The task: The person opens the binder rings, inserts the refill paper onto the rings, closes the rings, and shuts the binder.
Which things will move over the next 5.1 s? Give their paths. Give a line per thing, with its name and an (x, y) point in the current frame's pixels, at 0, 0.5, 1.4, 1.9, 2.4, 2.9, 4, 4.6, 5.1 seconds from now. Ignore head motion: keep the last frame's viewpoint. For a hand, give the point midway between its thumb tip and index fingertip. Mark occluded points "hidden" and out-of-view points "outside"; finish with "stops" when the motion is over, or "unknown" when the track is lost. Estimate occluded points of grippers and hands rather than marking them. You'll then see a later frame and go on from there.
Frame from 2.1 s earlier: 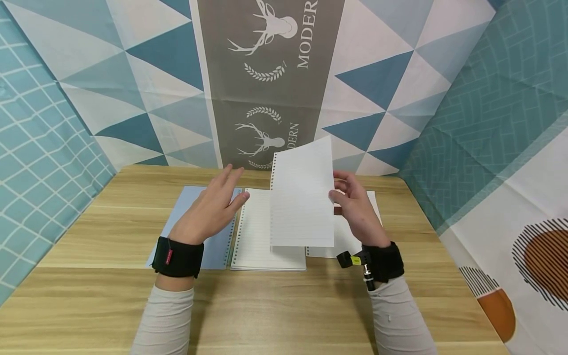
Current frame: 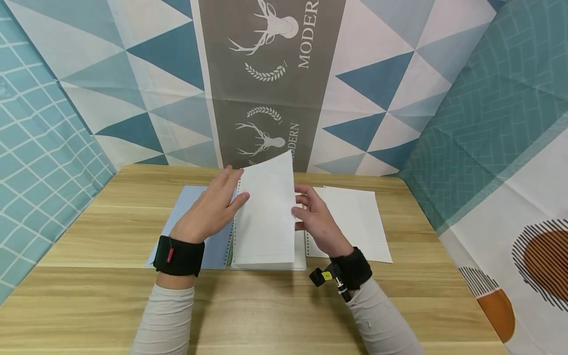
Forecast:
white punched refill sheet: (265, 212) (266, 215) (268, 216) (269, 216) (269, 218) (268, 218) (271, 222) stops
right hand: (286, 199) (288, 200) (290, 201) (290, 201) (290, 203) (291, 203) (292, 206) stops

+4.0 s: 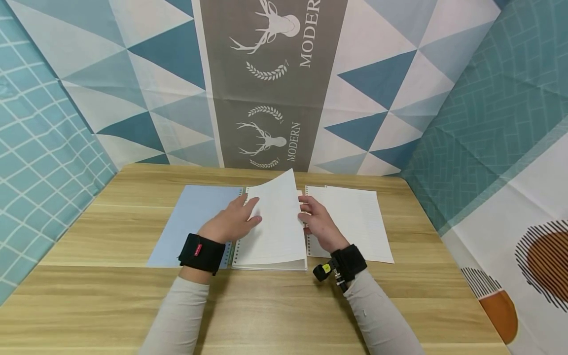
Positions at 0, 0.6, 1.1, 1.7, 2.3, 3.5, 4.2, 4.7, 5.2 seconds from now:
left hand: (253, 209) (257, 222) (256, 224) (257, 224) (257, 227) (257, 230) (255, 231) (263, 234) unknown
right hand: (293, 206) (295, 207) (294, 209) (296, 211) (292, 214) (286, 237) (287, 240) (279, 243) (277, 246)

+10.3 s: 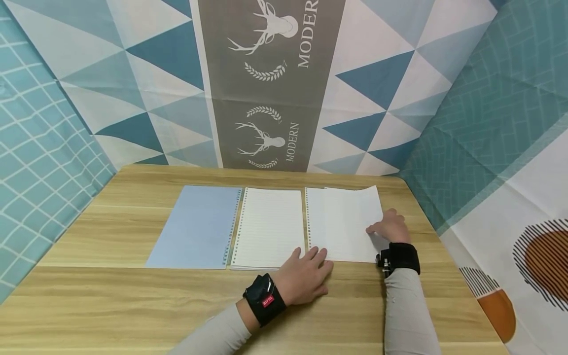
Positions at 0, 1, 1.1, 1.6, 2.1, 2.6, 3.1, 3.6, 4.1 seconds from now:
white punched refill sheet: (357, 223) (358, 222) (358, 222) (359, 219) (360, 215) (361, 214) (360, 210) (359, 204) (357, 197)
left hand: (325, 281) (324, 279) (324, 279) (322, 281) (323, 281) (324, 279) (324, 268) (321, 259) (315, 245)
right hand: (377, 227) (383, 224) (383, 224) (384, 223) (385, 219) (385, 217) (385, 212) (386, 206) (385, 200)

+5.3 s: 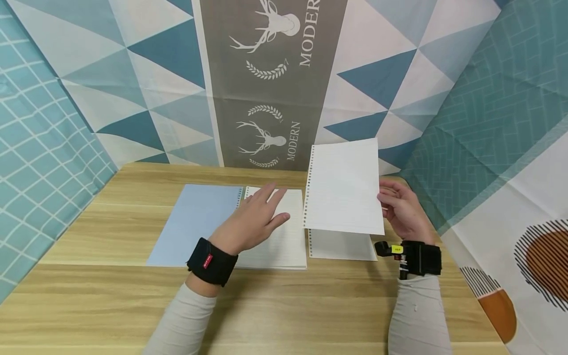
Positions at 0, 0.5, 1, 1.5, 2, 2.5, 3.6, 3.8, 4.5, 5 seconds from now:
white punched refill sheet: (343, 185) (337, 183) (330, 181) (321, 182) (309, 184) (295, 190) (273, 204) (270, 208) (269, 213) (272, 213)
left hand: (282, 203) (267, 193) (255, 184) (247, 179) unknown
right hand: (373, 188) (369, 186) (361, 184) (352, 183) (339, 185) (323, 189) (300, 201) (296, 204) (292, 209) (295, 208)

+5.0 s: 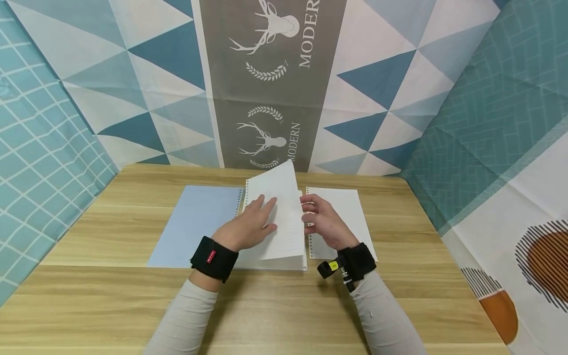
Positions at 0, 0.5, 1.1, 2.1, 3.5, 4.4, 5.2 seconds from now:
left hand: (271, 214) (269, 217) (267, 222) (265, 225) stops

